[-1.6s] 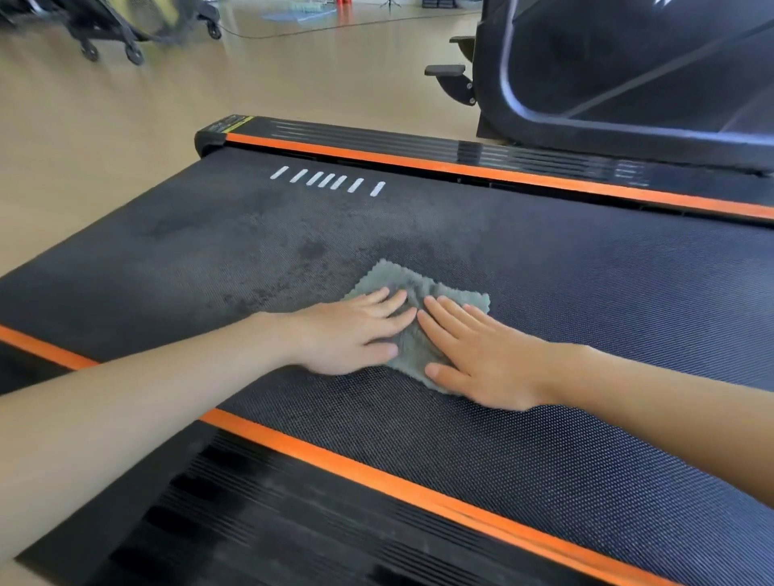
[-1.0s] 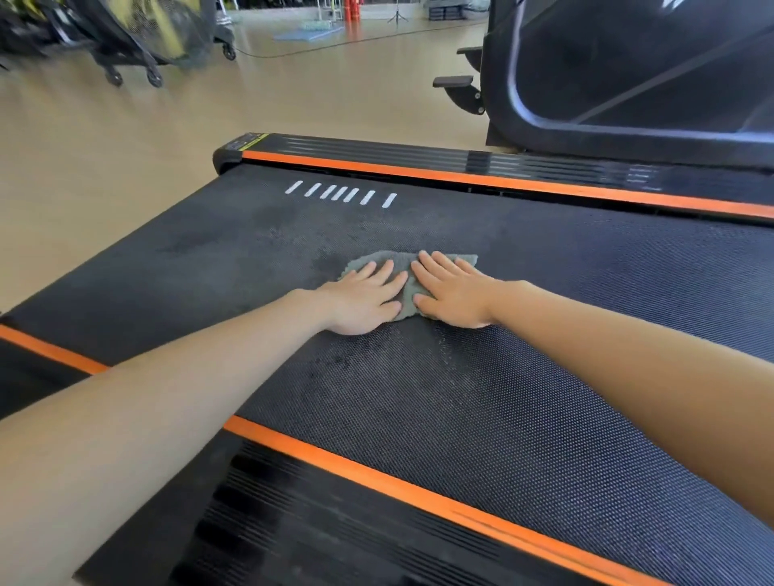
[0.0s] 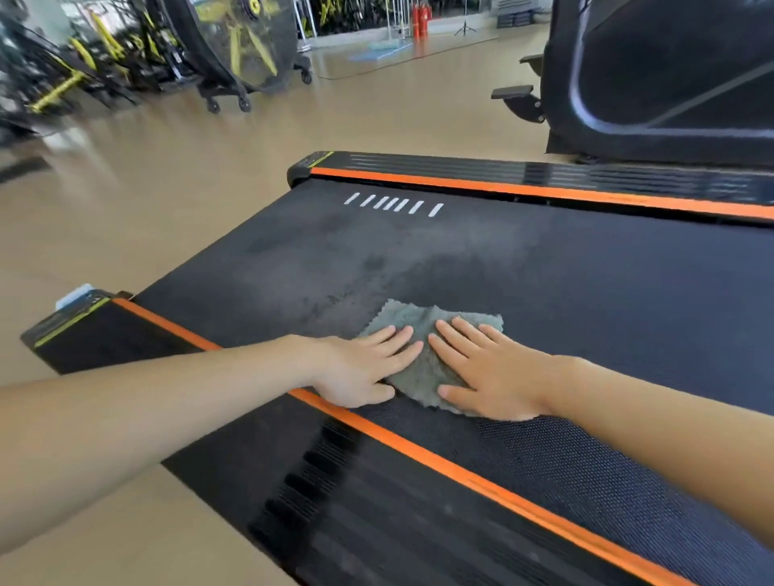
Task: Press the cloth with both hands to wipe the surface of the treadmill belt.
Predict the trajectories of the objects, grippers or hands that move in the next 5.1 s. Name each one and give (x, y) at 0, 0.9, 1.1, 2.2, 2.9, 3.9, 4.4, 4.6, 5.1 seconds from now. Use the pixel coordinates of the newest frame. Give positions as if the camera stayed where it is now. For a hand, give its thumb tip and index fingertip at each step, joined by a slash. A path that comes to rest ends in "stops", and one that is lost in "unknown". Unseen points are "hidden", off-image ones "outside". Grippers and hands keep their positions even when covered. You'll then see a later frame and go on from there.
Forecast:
gray-green cleaning cloth: (423, 353) (374, 279) (345, 335) (345, 353) (422, 302) (353, 261) (295, 252) (239, 262) (315, 279)
left hand: (396, 379)/(414, 338) (359, 292)/(373, 264) (320, 361)/(355, 321) (315, 357)/(351, 348) (405, 324)/(418, 287) (338, 279)/(354, 255) (281, 265)/(291, 244) (235, 273)/(240, 252) (297, 302)/(313, 275)
right hand: (439, 384)/(431, 331) (378, 295)/(388, 265) (349, 365)/(353, 315) (356, 387)/(363, 332) (428, 322)/(438, 279) (351, 276)/(369, 248) (299, 261)/(309, 241) (240, 279)/(246, 258) (318, 294)/(330, 265)

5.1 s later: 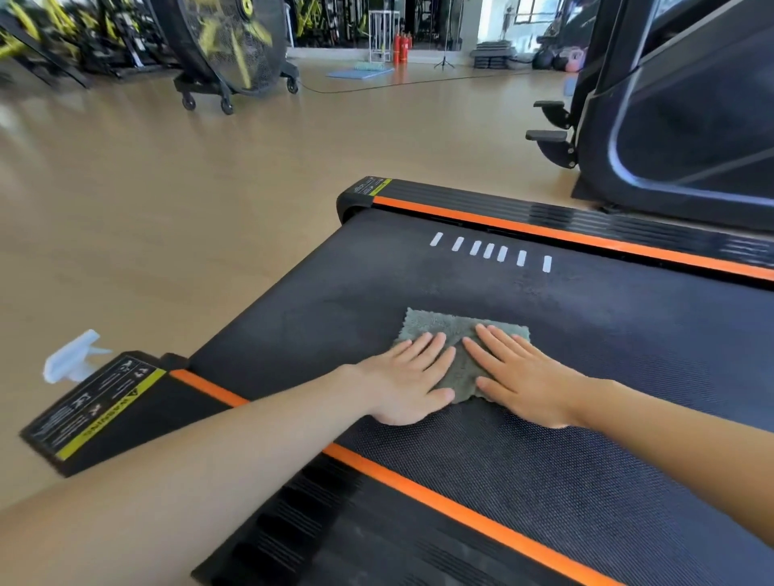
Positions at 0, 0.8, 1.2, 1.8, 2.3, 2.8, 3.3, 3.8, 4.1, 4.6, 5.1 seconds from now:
gray-green cleaning cloth: (461, 354) (511, 440) (433, 367) (451, 428) (383, 343) (293, 346) (269, 343) (283, 299) (275, 307) (294, 309) (340, 264)
left hand: (449, 388)/(448, 345) (475, 473)/(513, 441) (397, 378)/(420, 347) (428, 446)/(455, 413) (360, 356)/(372, 322) (275, 351)/(290, 331) (246, 352)/(261, 341) (283, 308)/(271, 282) (274, 318)/(264, 287) (287, 322)/(286, 291) (337, 273)/(334, 251)
right hand: (477, 378)/(468, 333) (549, 497)/(519, 424) (447, 405)/(439, 352) (490, 474)/(457, 416) (400, 368)/(388, 332) (306, 377)/(297, 337) (291, 372)/(279, 333) (289, 306)/(286, 281) (285, 316)/(280, 290) (299, 322)/(298, 291) (342, 274)/(347, 253)

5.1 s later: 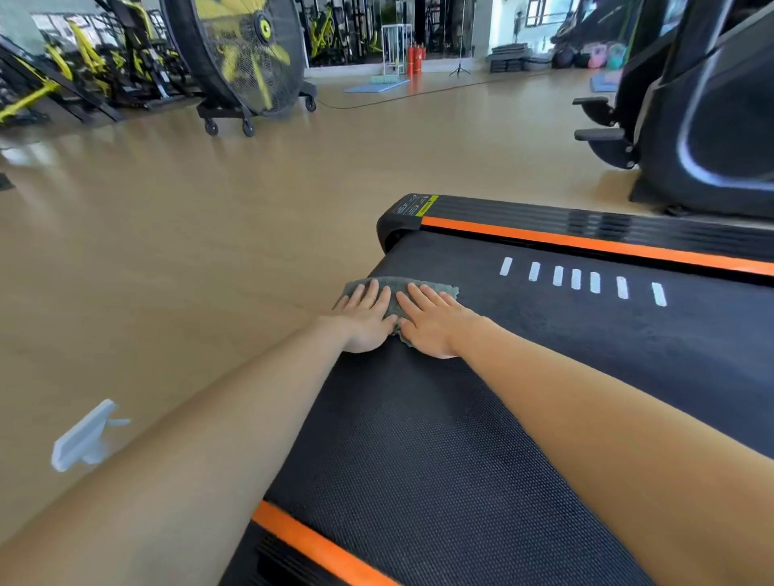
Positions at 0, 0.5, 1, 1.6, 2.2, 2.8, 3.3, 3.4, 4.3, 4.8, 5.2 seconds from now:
gray-green cleaning cloth: (395, 304) (559, 422) (570, 349) (756, 384) (704, 302) outside (696, 342) (700, 374) (614, 328) (636, 324) (644, 309)
left hand: (394, 316)/(385, 287) (558, 458)/(548, 392) (573, 369)/(556, 326) (752, 412)/(738, 360) (703, 317)/(691, 285) outside/(763, 327) (689, 363)/(685, 321) (689, 401)/(692, 354) (602, 399)/(584, 358) (611, 311)/(626, 303) (641, 319)/(633, 288)
right hand: (401, 319)/(403, 290) (597, 483)/(569, 405) (591, 376)/(576, 333) outside/(772, 368) (716, 319)/(716, 289) outside (714, 373)/(704, 330) (732, 415)/(708, 359) (583, 348)/(560, 318) (611, 346)/(588, 313) (654, 325)/(650, 298)

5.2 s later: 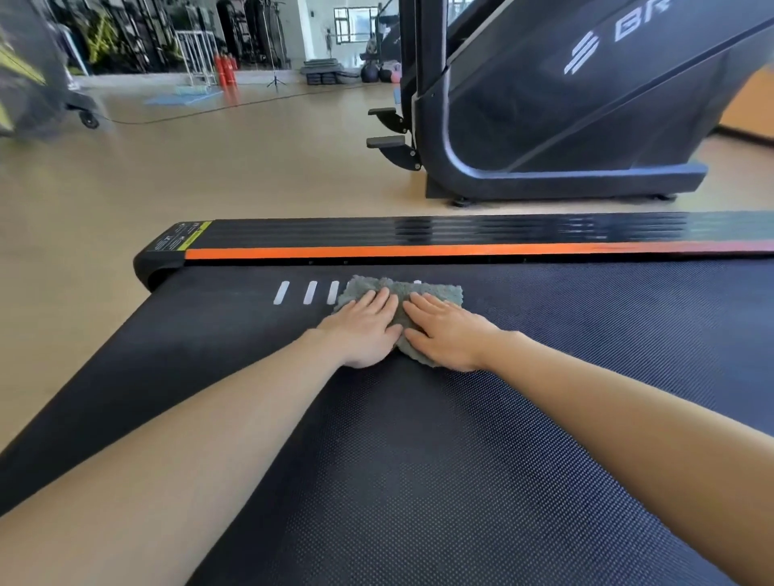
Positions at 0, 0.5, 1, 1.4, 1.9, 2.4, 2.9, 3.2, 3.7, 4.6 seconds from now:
gray-green cleaning cloth: (402, 312) (403, 324) (386, 315) (490, 286) (469, 280) (464, 282) (418, 285) (337, 283) (383, 294) (301, 301)
left hand: (398, 323)/(393, 292) (397, 341)/(398, 305) (385, 331)/(379, 299) (495, 290)/(484, 267) (474, 284)/(466, 263) (470, 285)/(454, 263) (424, 292)/(407, 267) (335, 286)/(326, 267) (384, 308)/(380, 280) (300, 315)/(295, 287)
right hand: (406, 327)/(407, 299) (414, 345)/(405, 308) (395, 330)/(392, 298) (500, 288)/(498, 268) (480, 283)/(479, 268) (481, 288)/(486, 275) (427, 295)/(422, 276) (337, 296)/(337, 270) (395, 312)/(391, 282) (306, 315)/(309, 287)

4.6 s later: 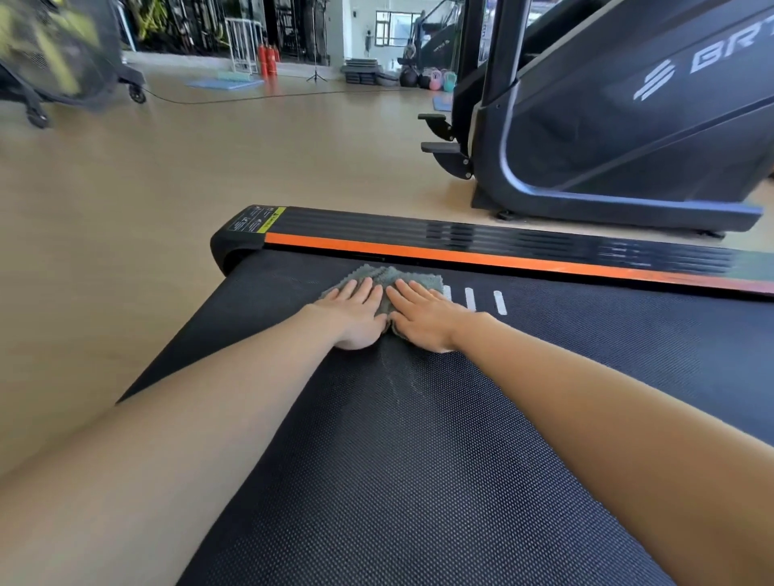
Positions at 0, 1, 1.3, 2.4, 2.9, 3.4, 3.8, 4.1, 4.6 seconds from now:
gray-green cleaning cloth: (385, 297) (335, 316) (330, 307) (260, 313) (280, 272) (278, 298) (286, 265) (295, 268) (327, 331)
left hand: (385, 312)/(377, 282) (336, 337)/(326, 303) (331, 328)/(323, 296) (289, 335)/(300, 303) (306, 283)/(280, 258) (274, 314)/(272, 283) (288, 275)/(281, 253) (297, 279)/(291, 257) (283, 316)/(286, 288)
right hand: (391, 312)/(391, 284) (343, 336)/(341, 303) (338, 324)/(336, 294) (318, 346)/(344, 297) (328, 344)/(351, 297) (309, 291)/(302, 285) (290, 279)/(290, 259) (302, 287)/(298, 266) (300, 344)/(294, 323)

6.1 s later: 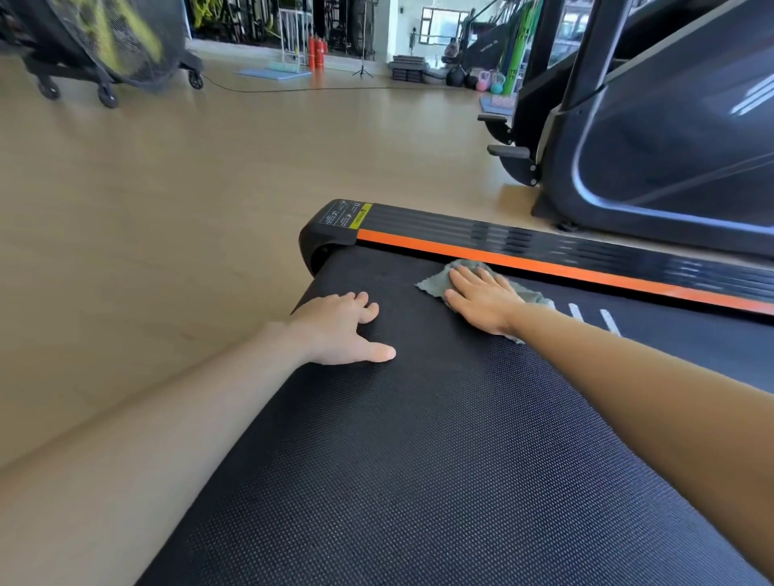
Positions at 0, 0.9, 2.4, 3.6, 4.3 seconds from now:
gray-green cleaning cloth: (478, 294) (510, 302) (368, 269) (346, 474) outside
left hand: (395, 350)/(381, 299) (393, 349)/(379, 299) (351, 282)/(342, 259) (337, 546)/(328, 467) outside
right hand: (446, 291)/(449, 272) (479, 304)/(482, 279) (355, 284)/(353, 260) (374, 501)/(343, 443) outside

